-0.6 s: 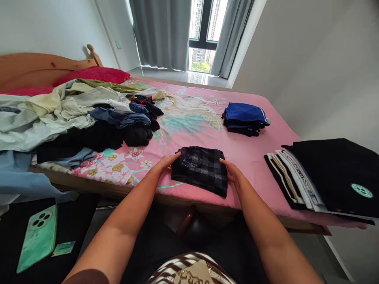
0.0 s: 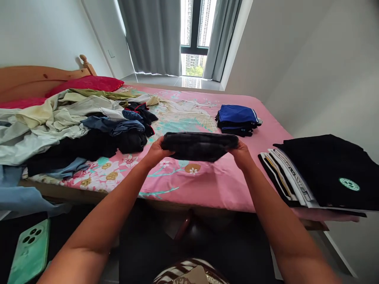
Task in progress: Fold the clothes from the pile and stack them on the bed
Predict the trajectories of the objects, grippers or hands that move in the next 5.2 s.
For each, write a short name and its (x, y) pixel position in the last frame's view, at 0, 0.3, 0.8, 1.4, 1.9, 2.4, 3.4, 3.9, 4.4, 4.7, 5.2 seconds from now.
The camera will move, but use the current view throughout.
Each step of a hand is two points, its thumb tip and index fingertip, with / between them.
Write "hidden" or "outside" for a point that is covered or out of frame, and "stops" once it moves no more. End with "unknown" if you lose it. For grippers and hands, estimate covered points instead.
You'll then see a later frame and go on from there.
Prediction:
dark plaid garment: (200, 146) (197, 169) (195, 169) (197, 171) (198, 171) (226, 150) (241, 111) (237, 110) stops
left hand: (174, 154)/(173, 143) (160, 183)/(169, 179) (196, 180)/(193, 165) (177, 171)/(174, 166) (185, 176)/(186, 173) (186, 160)/(183, 154) unknown
right hand: (222, 150)/(223, 143) (236, 179)/(231, 176) (197, 170)/(198, 160) (230, 187)/(233, 183) (215, 176)/(207, 175) (238, 152)/(241, 148) (241, 110)/(242, 113) (238, 109)/(240, 111) (207, 131)/(208, 131) (176, 157)/(175, 153) (177, 155)/(177, 152)

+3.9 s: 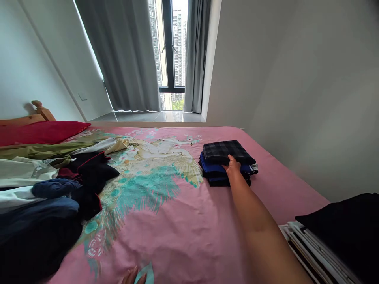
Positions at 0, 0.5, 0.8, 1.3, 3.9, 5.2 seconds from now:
right hand: (229, 155)/(232, 156) (190, 196)/(192, 193) (135, 271)/(138, 250) (136, 265)/(140, 251) unknown

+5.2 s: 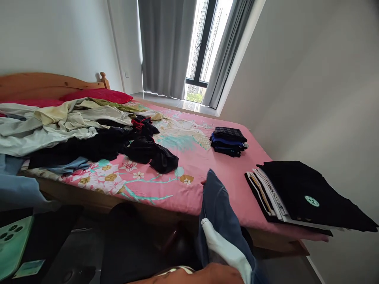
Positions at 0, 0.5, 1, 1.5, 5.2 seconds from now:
blue denim shorts: hidden (227, 232) (213, 240) (232, 215) (190, 200)

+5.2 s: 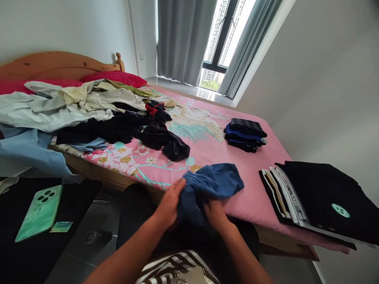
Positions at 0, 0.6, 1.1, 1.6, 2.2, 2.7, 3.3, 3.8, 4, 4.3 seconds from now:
blue denim shorts: (207, 191) (211, 189) (216, 189) (217, 193) (239, 169) (233, 161) (228, 159) (226, 159) (230, 164) (231, 172)
left hand: (186, 181)/(191, 183) (189, 194)/(199, 189) (210, 225)/(219, 213) (193, 195)/(197, 186) (200, 119)/(209, 113) (211, 107)/(213, 96) (196, 121)/(200, 124) (190, 125)/(202, 121) (191, 130)/(196, 136) (190, 142)/(192, 141)
right hand: (209, 195)/(207, 192) (210, 222)/(215, 205) (222, 217)/(216, 206) (237, 221)/(231, 201) (330, 149)/(321, 133) (311, 130)/(288, 124) (283, 148)/(273, 148) (291, 137)/(282, 129) (300, 144)/(289, 141) (306, 135)/(274, 145)

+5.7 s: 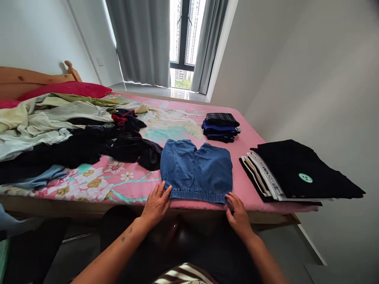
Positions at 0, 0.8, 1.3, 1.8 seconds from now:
blue denim shorts: (197, 170) (196, 169) (196, 169) (185, 168)
left hand: (167, 201)/(172, 188) (187, 208)/(191, 193) (204, 213)/(201, 192) (192, 224)/(197, 212)
right hand: (230, 208)/(226, 197) (225, 200)/(227, 198) (216, 187)/(217, 186) (177, 202)/(174, 190)

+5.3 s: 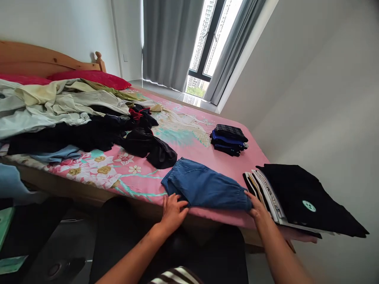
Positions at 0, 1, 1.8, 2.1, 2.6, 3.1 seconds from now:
blue denim shorts: (204, 186) (206, 187) (206, 186) (206, 187) (207, 190) (192, 185)
left hand: (186, 207)/(188, 202) (179, 179)/(173, 177) (195, 199)/(198, 188) (194, 213)/(198, 204) (220, 196)/(219, 186) (196, 226)/(204, 215)
right hand: (244, 188)/(245, 190) (242, 196)/(240, 198) (240, 195)/(239, 197) (241, 196)/(240, 194) (247, 193)/(245, 190) (196, 168)/(201, 164)

